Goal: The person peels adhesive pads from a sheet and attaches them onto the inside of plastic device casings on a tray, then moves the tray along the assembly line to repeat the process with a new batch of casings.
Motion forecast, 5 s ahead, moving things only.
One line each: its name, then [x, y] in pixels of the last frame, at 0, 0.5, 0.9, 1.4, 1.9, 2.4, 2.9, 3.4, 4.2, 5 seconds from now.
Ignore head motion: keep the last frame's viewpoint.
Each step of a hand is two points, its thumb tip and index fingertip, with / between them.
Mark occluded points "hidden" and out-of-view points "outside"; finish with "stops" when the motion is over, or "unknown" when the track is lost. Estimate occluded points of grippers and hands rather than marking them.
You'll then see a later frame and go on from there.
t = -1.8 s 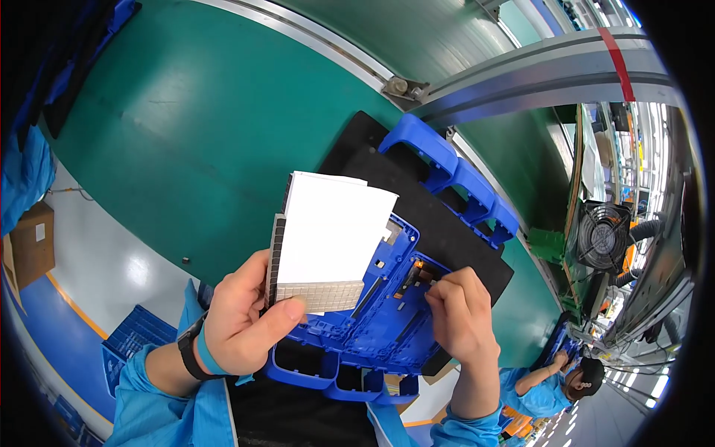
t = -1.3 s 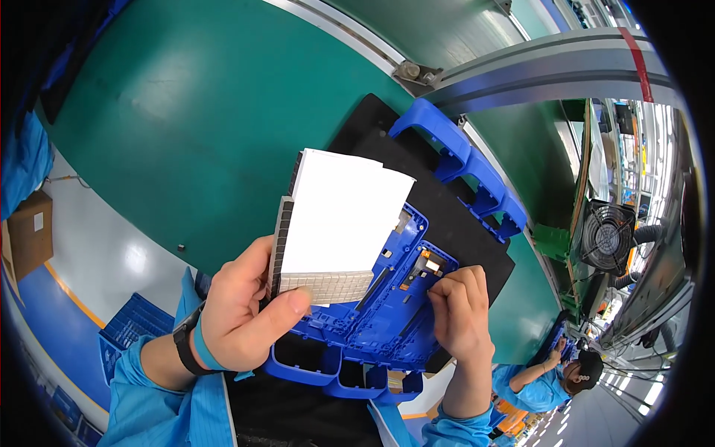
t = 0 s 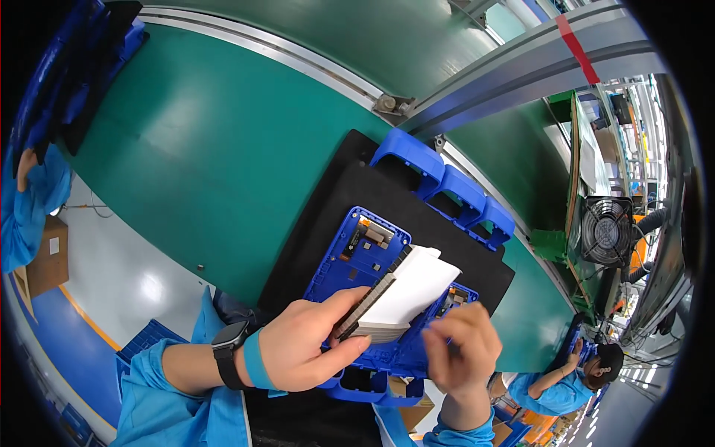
white sheets of grey adhesive pads: [402, 293] [402, 301] [391, 282] [332, 257] stops
left hand: [364, 344]/[373, 291] [367, 350]/[384, 296] [347, 329]/[355, 279] [309, 313]/[313, 271] stops
right hand: [427, 327]/[434, 324] [372, 334]/[379, 330] [435, 326]/[443, 323] [456, 308]/[459, 305] unknown

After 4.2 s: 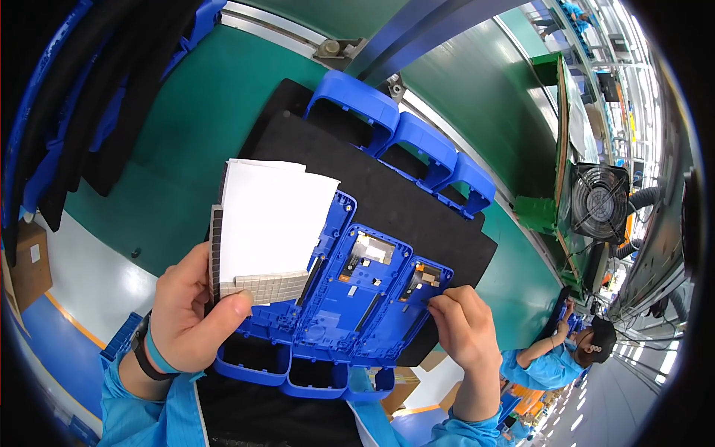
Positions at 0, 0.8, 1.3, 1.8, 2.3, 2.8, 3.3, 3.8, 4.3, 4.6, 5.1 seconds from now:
white sheets of grey adhesive pads: [271, 230] [269, 230] [269, 231] [268, 232] [263, 234] [182, 252] [222, 294] [410, 339] [397, 273] [390, 273] [360, 299]
black foam tray with three blue casings: [350, 266] [350, 266] [350, 266] [350, 266] [350, 266] [350, 266] [368, 291] [454, 339] [517, 330] [560, 329] [560, 329]
left hand: [245, 302]/[249, 252] [243, 303]/[247, 252] [243, 303]/[246, 251] [243, 303]/[247, 254] [239, 305]/[244, 258] [160, 292]/[172, 245] [196, 333]/[214, 273] [381, 351]/[391, 325] [367, 322]/[375, 282] [362, 325]/[373, 278] [337, 348]/[350, 291]

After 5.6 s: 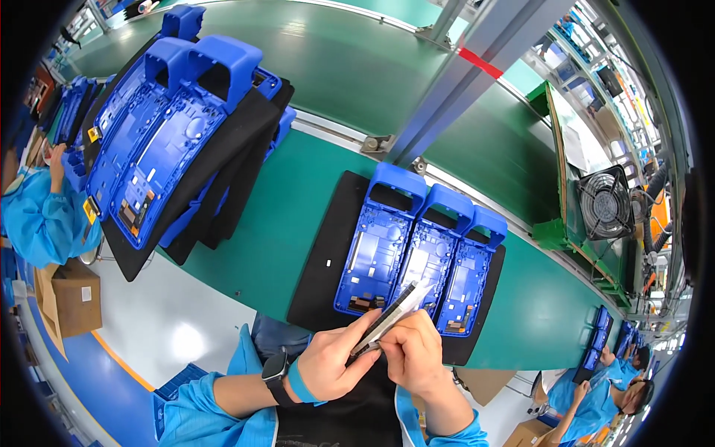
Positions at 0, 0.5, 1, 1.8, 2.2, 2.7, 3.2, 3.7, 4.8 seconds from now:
white sheets of grey adhesive pads: [391, 316] [338, 280] [279, 245] [292, 251] [293, 251] [295, 251] [300, 245] [359, 270] [345, 262]
left hand: [377, 353]/[380, 308] [325, 328]/[318, 287] [276, 290]/[266, 253] [284, 295]/[272, 256] [286, 297]/[272, 257] [286, 298]/[272, 257] [297, 301]/[293, 273] [350, 329]/[350, 308] [340, 311]/[343, 309]
right hand: [380, 340]/[387, 337] [384, 321]/[389, 323] [373, 286]/[374, 282] [372, 284]/[374, 281] [381, 289]/[378, 283] [379, 306]/[374, 294] [379, 303]/[377, 294] [364, 323]/[363, 308] [361, 317]/[356, 308]

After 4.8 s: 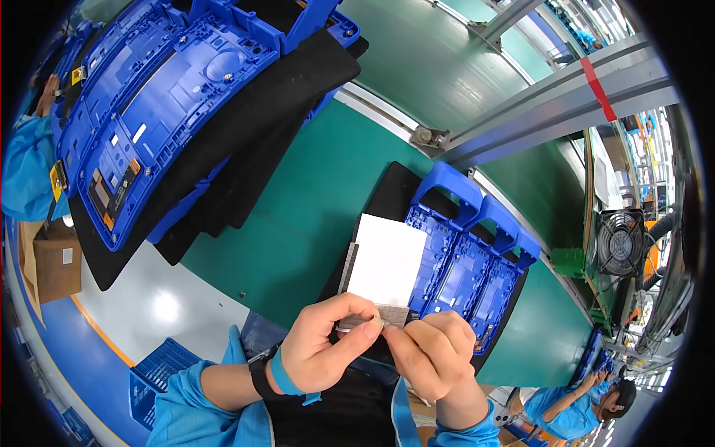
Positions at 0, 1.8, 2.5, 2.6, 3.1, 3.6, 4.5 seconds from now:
white sheets of grey adhesive pads: [382, 272] [335, 241] [338, 242] [338, 242] [341, 242] [361, 261] [385, 278]
left hand: [372, 330]/[374, 325] [337, 309]/[335, 298] [339, 311]/[337, 300] [339, 312]/[337, 300] [341, 313]/[338, 299] [353, 329]/[353, 318] [364, 345]/[366, 337]
right hand: [392, 335]/[393, 328] [407, 299]/[405, 293] [408, 300]/[404, 293] [408, 299]/[404, 292] [411, 297]/[408, 290] [382, 338]/[384, 333] [383, 337]/[384, 331]

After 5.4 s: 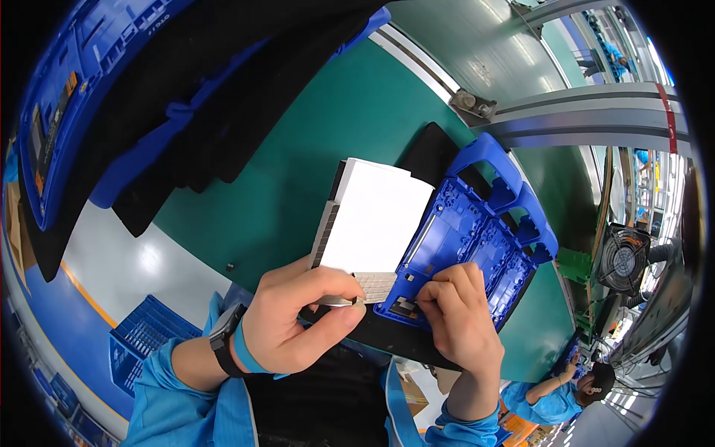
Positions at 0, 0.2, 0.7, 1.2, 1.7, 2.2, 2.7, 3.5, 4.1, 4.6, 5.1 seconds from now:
white sheets of grey adhesive pads: [371, 229] [372, 228] [371, 230] [372, 230] [395, 261] [427, 296] [436, 304] [438, 307] [438, 305] [412, 276] [401, 264]
left hand: [355, 312]/[355, 299] [356, 315]/[356, 300] [355, 316]/[355, 302] [354, 317]/[354, 302] [373, 345]/[377, 328] [402, 362]/[408, 347] [408, 365]/[413, 351] [412, 364]/[418, 350] [409, 363]/[423, 345] [395, 349]/[412, 325] [386, 341]/[400, 315]
right hand: [426, 301]/[428, 296] [425, 301]/[427, 296] [427, 300]/[427, 295] [429, 300]/[431, 293] [435, 330]/[450, 326] [409, 360]/[417, 362] [415, 368]/[424, 366] [415, 365]/[427, 358] [420, 349]/[436, 348] [462, 316]/[470, 318] [455, 302]/[457, 297]

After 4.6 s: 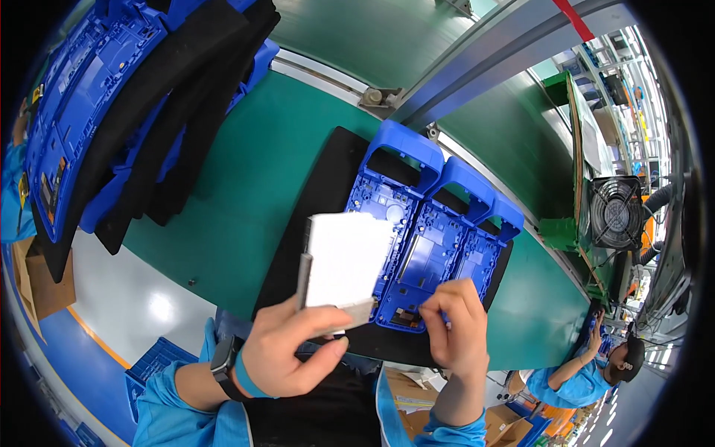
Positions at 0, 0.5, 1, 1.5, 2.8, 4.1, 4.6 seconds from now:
white sheets of grey adhesive pads: [343, 270] [330, 261] [335, 260] [337, 262] [400, 303] [335, 279] [347, 284]
left hand: [340, 344]/[349, 318] [330, 337]/[335, 309] [333, 337]/[339, 307] [333, 339]/[340, 309] [364, 357]/[392, 324] [319, 341]/[313, 286] [329, 345]/[327, 290]
right hand: [426, 309]/[430, 309] [416, 295]/[414, 289] [418, 295]/[416, 289] [417, 294]/[418, 285] [386, 346]/[387, 341] [419, 310]/[420, 301] [421, 308]/[421, 301]

